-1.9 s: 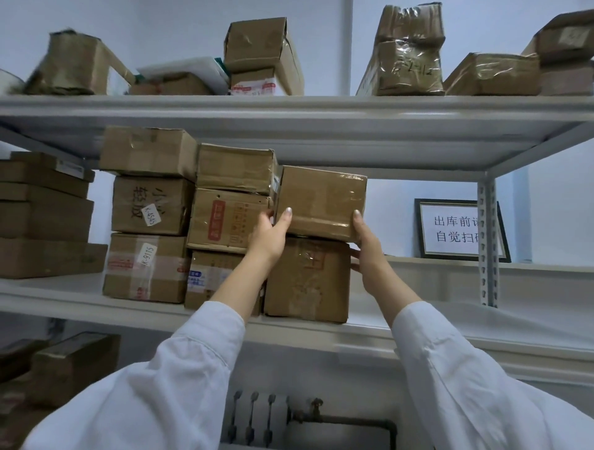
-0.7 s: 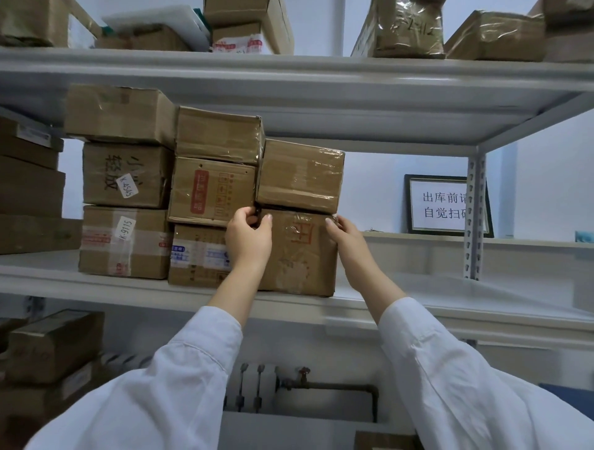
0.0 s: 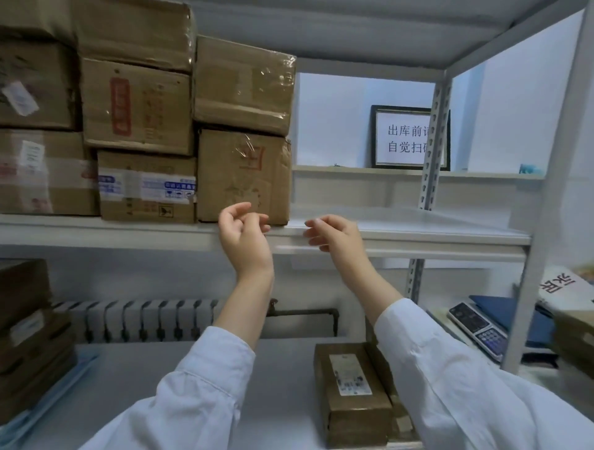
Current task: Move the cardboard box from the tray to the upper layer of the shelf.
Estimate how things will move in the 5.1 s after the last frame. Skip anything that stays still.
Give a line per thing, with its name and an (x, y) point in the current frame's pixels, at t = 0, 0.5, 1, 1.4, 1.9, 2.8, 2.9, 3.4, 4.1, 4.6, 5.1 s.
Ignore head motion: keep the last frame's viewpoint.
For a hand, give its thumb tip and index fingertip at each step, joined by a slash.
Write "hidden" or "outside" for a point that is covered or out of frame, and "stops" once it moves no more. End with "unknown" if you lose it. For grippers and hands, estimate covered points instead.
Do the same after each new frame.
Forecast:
taped cardboard box with shipping label: (351, 392) (351, 392) (357, 384) (357, 385) (339, 388) (301, 342) (298, 342) (282, 341) (248, 213) (305, 7) outside
left hand: (250, 218)/(249, 206) (300, 296)/(307, 290) (333, 374)/(328, 380) (343, 396)/(339, 412) (311, 364)/(308, 374) (257, 311)/(263, 327) (252, 308)/(259, 323) (219, 304)/(236, 315) (169, 185)/(189, 194) (201, 17)/(243, 38) outside
right hand: (314, 222)/(306, 228) (340, 305)/(336, 307) (347, 369)/(369, 362) (349, 377)/(370, 376) (345, 365)/(357, 372) (336, 287)/(332, 306) (331, 287)/(332, 304) (320, 277)/(322, 301) (319, 123)/(319, 166) outside outside

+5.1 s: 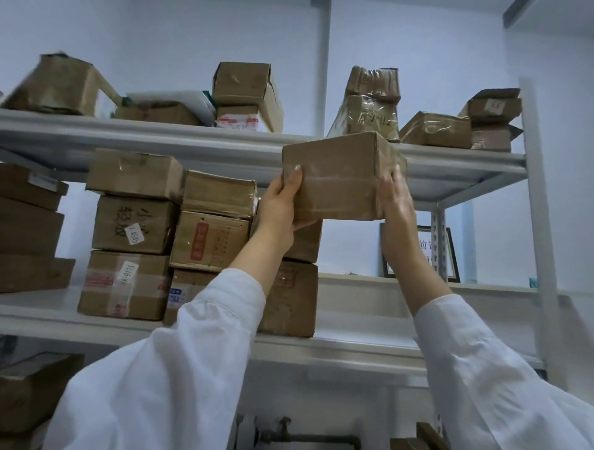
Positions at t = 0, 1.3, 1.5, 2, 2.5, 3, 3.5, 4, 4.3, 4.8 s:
taped cardboard box with shipping label: (339, 178) (293, 177) (293, 179) stops
small cardboard box with yellowish sticker: (407, 444) (407, 444) (407, 444) (407, 444) (407, 444) (407, 444) (407, 444) (407, 444) outside outside
left hand: (298, 168)/(300, 170) (260, 180)/(252, 170) (254, 190)/(249, 191) (256, 201)/(252, 200) (260, 229)/(246, 219) (256, 307)/(260, 303) (313, 393)/(319, 387) outside outside outside
right hand: (382, 168)/(394, 160) (317, 198)/(312, 187) (316, 202)/(309, 199) (314, 216)/(312, 227) (319, 247)/(304, 255) (320, 321)/(310, 325) (361, 410)/(355, 416) outside/(429, 441) outside outside

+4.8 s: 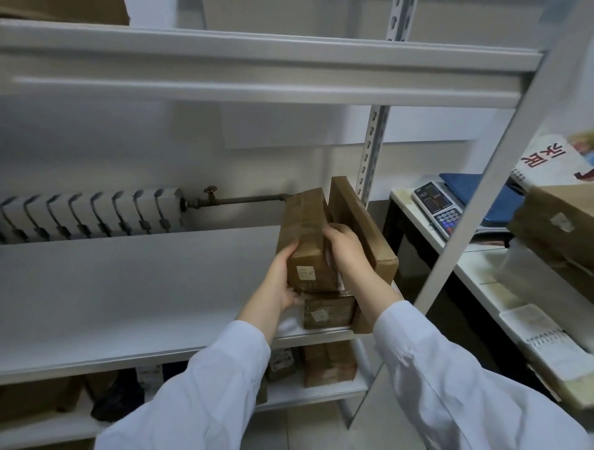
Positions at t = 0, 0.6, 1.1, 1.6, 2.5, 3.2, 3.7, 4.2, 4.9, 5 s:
small cardboard box with yellowish sticker: (306, 241) (286, 239) (279, 245) (250, 254) (199, 231) (95, 224) (35, 183) outside hidden hidden
small printed cardboard box with white sticker: (328, 309) (317, 302) (311, 295) (299, 274) (264, 273) (100, 302) hidden hidden hidden outside
left hand: (304, 242)/(314, 261) (263, 243)/(287, 258) (255, 248)/(278, 264) (221, 262)/(253, 272) (130, 256)/(191, 261) outside unknown
right hand: (323, 224)/(324, 226) (317, 257)/(327, 263) (314, 261)/(316, 271) (291, 256)/(311, 251) (236, 219)/(262, 222) outside/(101, 168) unknown

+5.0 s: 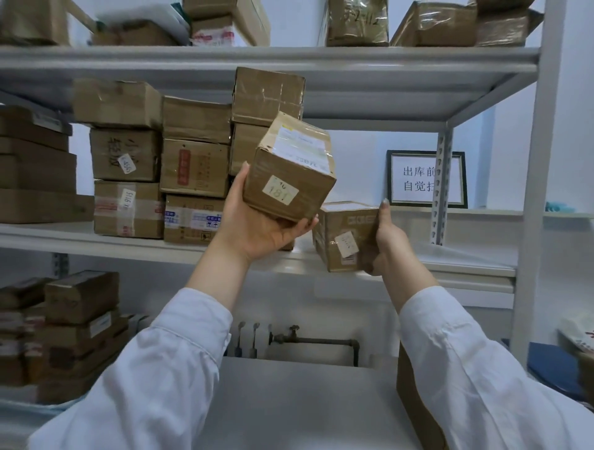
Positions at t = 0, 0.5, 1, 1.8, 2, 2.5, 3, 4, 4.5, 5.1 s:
small cardboard box with yellowish sticker: (291, 169) (328, 155) (333, 161) (337, 167) (340, 168) (338, 176) (323, 177) (327, 176) (323, 176) (320, 183)
small printed cardboard box with white sticker: (347, 237) (337, 231) (321, 232) stops
left hand: (255, 163)/(306, 184) (294, 141)/(332, 167) (318, 136)/(333, 165) (329, 141)/(336, 168) (328, 129)/(340, 169) (298, 167)/(302, 178) (291, 168)/(257, 145) (294, 177)/(250, 135) (295, 180)/(250, 143) (298, 193)/(249, 151)
right hand: (382, 197)/(363, 225) (346, 219)/(343, 225) (324, 221)/(326, 230) (364, 199)/(367, 196) (362, 167)/(368, 158) (349, 168)/(350, 169) (329, 165)/(339, 169) (331, 171)/(336, 170) (316, 182)/(344, 173) (302, 219)/(342, 188)

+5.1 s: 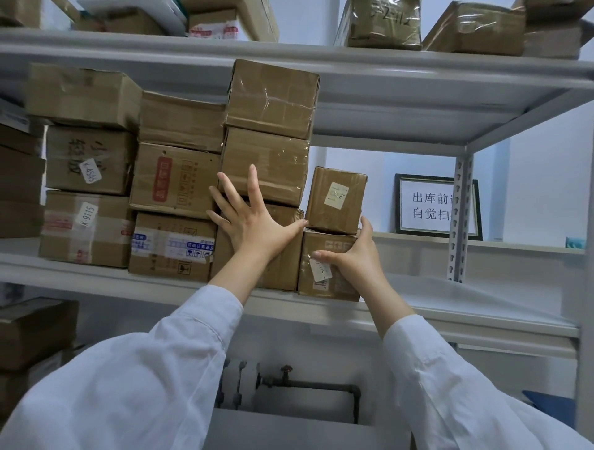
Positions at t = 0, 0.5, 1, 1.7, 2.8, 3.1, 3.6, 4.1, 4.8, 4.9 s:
flat cardboard box: outside outside outside outside outside outside outside outside (422, 308) (424, 280)
left hand: (308, 218)/(248, 163) (315, 226)/(251, 173) (313, 216)/(295, 192) (336, 258)/(342, 258) (462, 426)/(476, 437) outside outside/(434, 439) (365, 365)/(364, 372) (316, 257)/(315, 260) (330, 239)/(326, 243)
right hand: (311, 252)/(361, 214) (352, 227)/(347, 214) (360, 220)/(364, 212) (403, 266)/(390, 266) outside/(486, 429) outside/(465, 445) (451, 391)/(450, 417) (414, 366)/(418, 363) (368, 280)/(388, 236) (372, 277)/(393, 234)

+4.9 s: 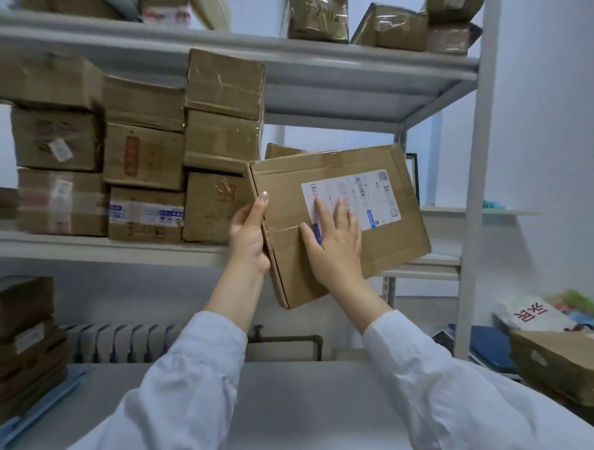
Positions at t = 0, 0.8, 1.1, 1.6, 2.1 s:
flat cardboard box: (338, 223) (351, 194) (350, 194) (334, 195) (333, 194)
left hand: (271, 196)/(270, 201) (347, 183)/(325, 170) (330, 209)/(320, 192) (312, 231)/(307, 218) (307, 233)/(303, 222)
right hand: (302, 222)/(318, 192) (345, 207)/(335, 201) (338, 208)/(322, 207) (324, 209)/(312, 207) (322, 210)/(332, 198)

